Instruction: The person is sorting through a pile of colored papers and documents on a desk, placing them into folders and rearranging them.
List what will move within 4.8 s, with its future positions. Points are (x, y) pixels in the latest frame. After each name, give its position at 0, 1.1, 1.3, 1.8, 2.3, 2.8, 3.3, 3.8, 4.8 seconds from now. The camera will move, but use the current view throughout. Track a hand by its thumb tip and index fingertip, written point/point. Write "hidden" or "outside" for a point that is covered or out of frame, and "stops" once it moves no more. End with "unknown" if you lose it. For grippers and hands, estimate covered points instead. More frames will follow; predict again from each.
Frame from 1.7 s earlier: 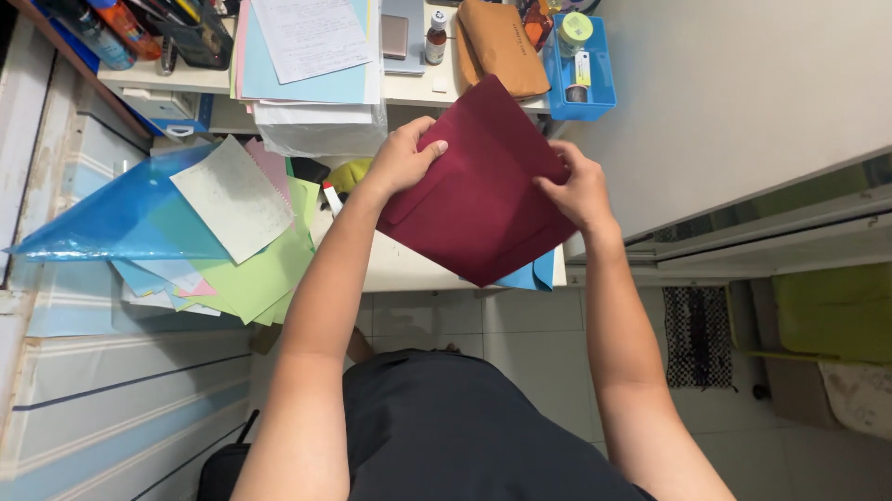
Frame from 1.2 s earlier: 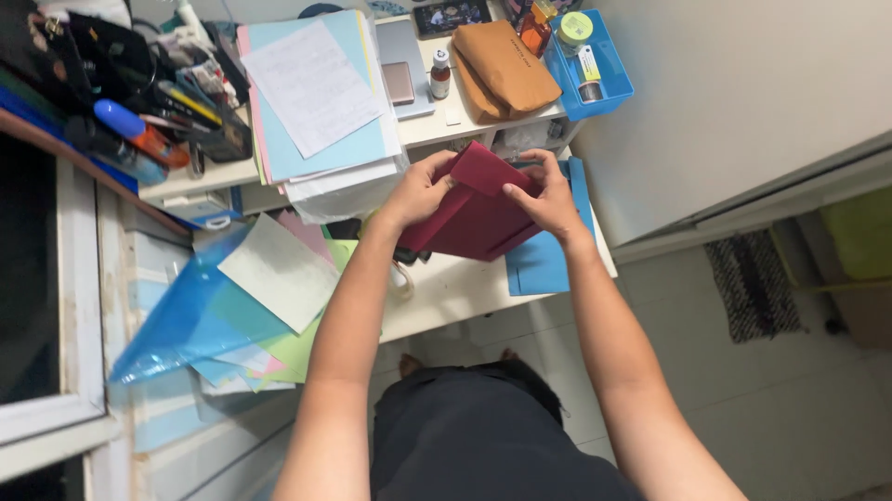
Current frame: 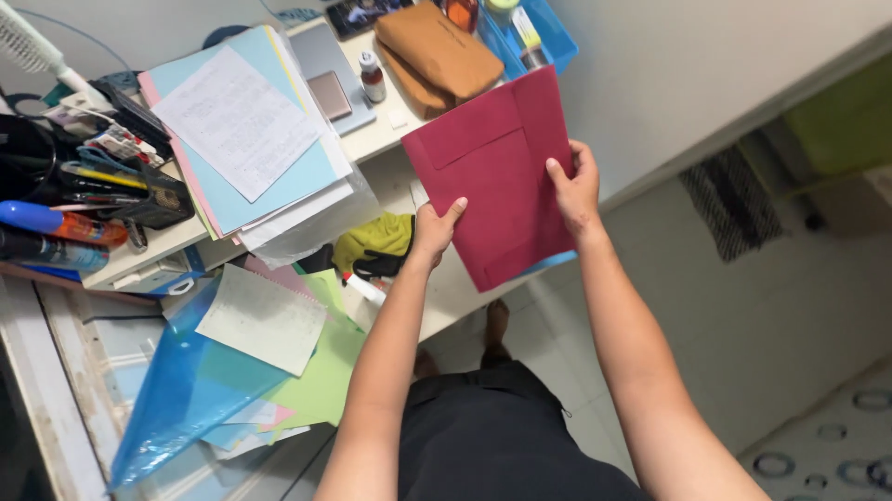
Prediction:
red paper envelope: (496, 178) (531, 197) stops
clear spray bottle with white and red trigger: (365, 295) (365, 295) (365, 295) (365, 295) (365, 295) (365, 295) (377, 298) (437, 270) (428, 278)
left hand: (468, 194)/(464, 201) (498, 225)/(481, 205) (497, 228)/(488, 219) (507, 236)/(492, 216) (509, 240)/(499, 220) (431, 278)/(413, 249) (389, 378)/(362, 368) (411, 339)/(386, 327) (221, 464)/(204, 460)
right hand: (547, 159)/(558, 141) (573, 254)/(577, 252) (573, 258)/(578, 254) (568, 250)/(589, 248) (526, 237)/(550, 210) (408, 265)/(400, 240) (377, 299)/(363, 298) (440, 266)/(429, 266) (255, 434)/(237, 431)

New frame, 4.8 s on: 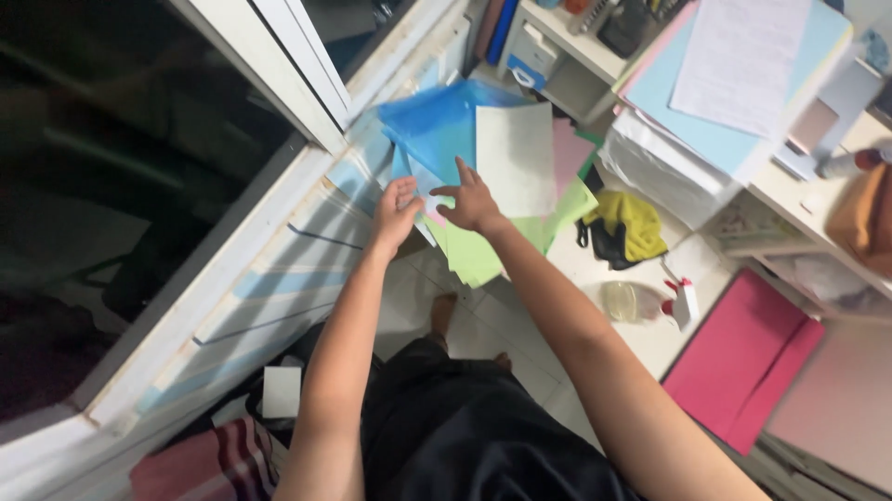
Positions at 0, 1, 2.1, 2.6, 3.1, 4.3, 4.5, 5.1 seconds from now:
translucent blue plastic folder: (439, 128) (565, 99) (727, 274) (761, 305) (769, 354) (729, 348) (737, 350) (743, 355)
left hand: (423, 198)/(413, 180) (514, 211)/(485, 178) (743, 286)/(742, 256) (756, 296)/(769, 266) (766, 354)/(766, 312) (713, 348)/(694, 306) (729, 358)/(714, 308) (761, 296)/(782, 259)
right hand: (437, 209)/(431, 191) (663, 207)/(681, 173) (826, 342)/(858, 324) (807, 394)/(855, 412) (818, 438)/(861, 452) (680, 367)/(715, 361) (699, 364)/(725, 359) (798, 299)/(853, 285)

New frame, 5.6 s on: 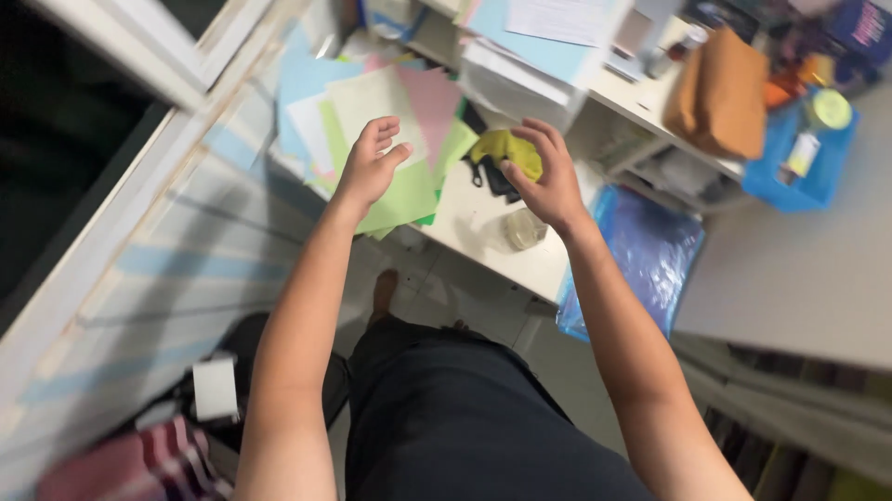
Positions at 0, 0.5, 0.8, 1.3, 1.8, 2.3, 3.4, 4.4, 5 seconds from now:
light green paper sheet: (393, 184) (393, 184) (393, 184) (393, 184) (393, 184) (393, 184) (384, 183) (482, 130) (529, 59)
left hand: (411, 147)/(397, 122) (326, 186)/(308, 166) (344, 174)/(334, 160) (368, 168)/(348, 132) (367, 176)/(350, 136) (368, 172)/(347, 125) (365, 166)/(344, 127) (425, 139)/(418, 148) (462, 135)/(460, 123)
right hand: (503, 165)/(513, 129) (424, 178)/(424, 150) (388, 178)/(394, 158) (391, 147)/(409, 123) (382, 150)/(415, 124) (384, 138)/(399, 133) (406, 165)/(416, 161) (506, 161)/(512, 158) (548, 150)/(553, 146)

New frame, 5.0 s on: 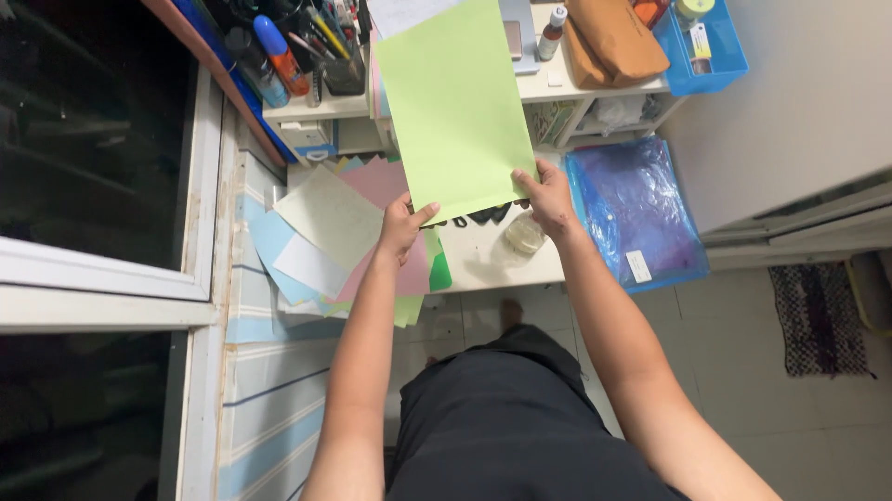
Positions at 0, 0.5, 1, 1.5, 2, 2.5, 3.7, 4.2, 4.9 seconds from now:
light green paper sheet: (452, 111) (459, 40) (450, 6) (446, 78) stops
pink paper sheet: (379, 195) (379, 195) (379, 195) (379, 195) (379, 195) (379, 195) (393, 202) (404, 209) (470, 159)
left hand: (442, 204)/(432, 194) (439, 111)/(399, 108) (410, 154)/(390, 149) (439, 241)/(418, 230) (430, 291)/(402, 259) (409, 291)/(400, 271) (405, 255)/(409, 250) (426, 289)/(403, 276) (438, 201)/(426, 184)
right hand: (517, 171)/(517, 164) (498, 105)/(499, 106) (474, 102)/(471, 114) (445, 213)/(445, 213) (432, 273)/(434, 262) (424, 271)/(428, 256) (408, 229)/(407, 239) (438, 207)/(437, 205) (526, 175)/(520, 161)

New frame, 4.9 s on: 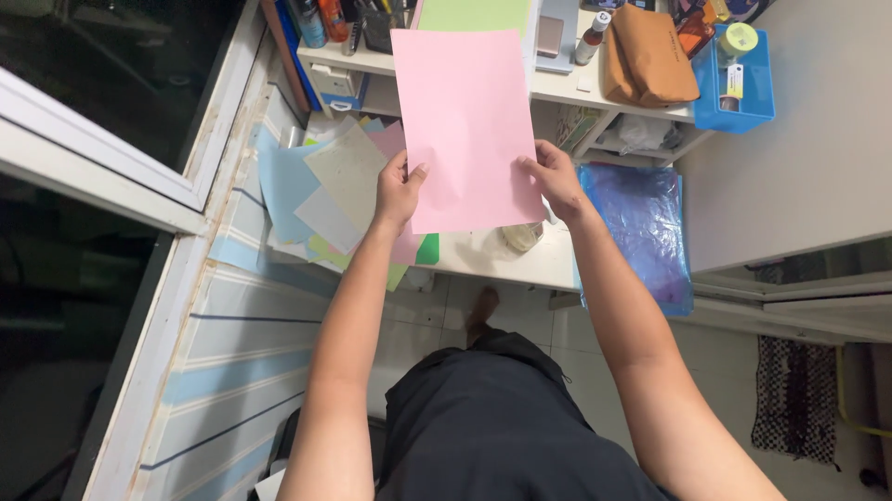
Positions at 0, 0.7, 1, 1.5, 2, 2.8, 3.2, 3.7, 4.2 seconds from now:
pink paper sheet: (467, 131) outside outside outside outside (460, 52) stops
pink paper sheet: (401, 239) (401, 239) (401, 239) (401, 239) (401, 239) (401, 239) (401, 239) (401, 239) (404, 172)
left hand: (428, 164)/(422, 146) (461, 45)/(449, 29) (468, 26)/outside (478, 30)/outside (455, 32)/outside (414, 119)/(407, 91) (368, 216)/(358, 193) (416, 254)/(394, 218) (389, 237)/(391, 226)
right hand: (518, 161)/(516, 147) (539, 63)/(538, 52) (537, 50)/(543, 33) (539, 44)/(553, 30) (537, 53)/(543, 29) (484, 85)/(485, 57) (422, 188)/(419, 171) (432, 243)/(438, 235) (428, 238)/(428, 243)

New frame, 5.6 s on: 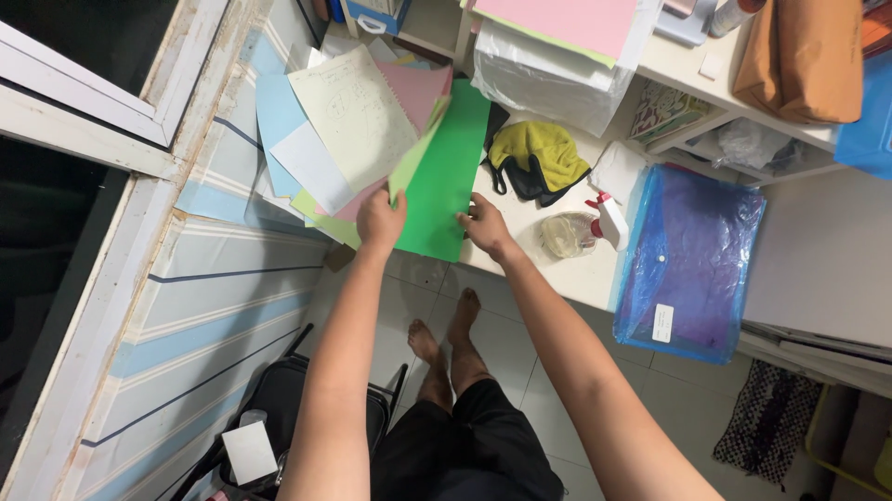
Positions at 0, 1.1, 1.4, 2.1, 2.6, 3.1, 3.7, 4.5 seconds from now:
pink paper sheet: (415, 100) (415, 242) stops
green plastic folder: (446, 174) (543, 231) (563, 230) (553, 254) (535, 185) (472, 189) (430, 363) outside
left hand: (401, 192)/(392, 204) (458, 254)/(448, 230) (497, 291)/(481, 267) (508, 291)/(507, 267) (485, 228)/(512, 211) (426, 214)/(477, 189) (415, 380)/(422, 322) outside
right hand: (458, 217)/(458, 197) (588, 257)/(578, 228) (624, 300)/(620, 272) (583, 264)/(576, 233) (574, 184)/(573, 134) (529, 240)/(508, 199) (505, 423)/(500, 321) outside

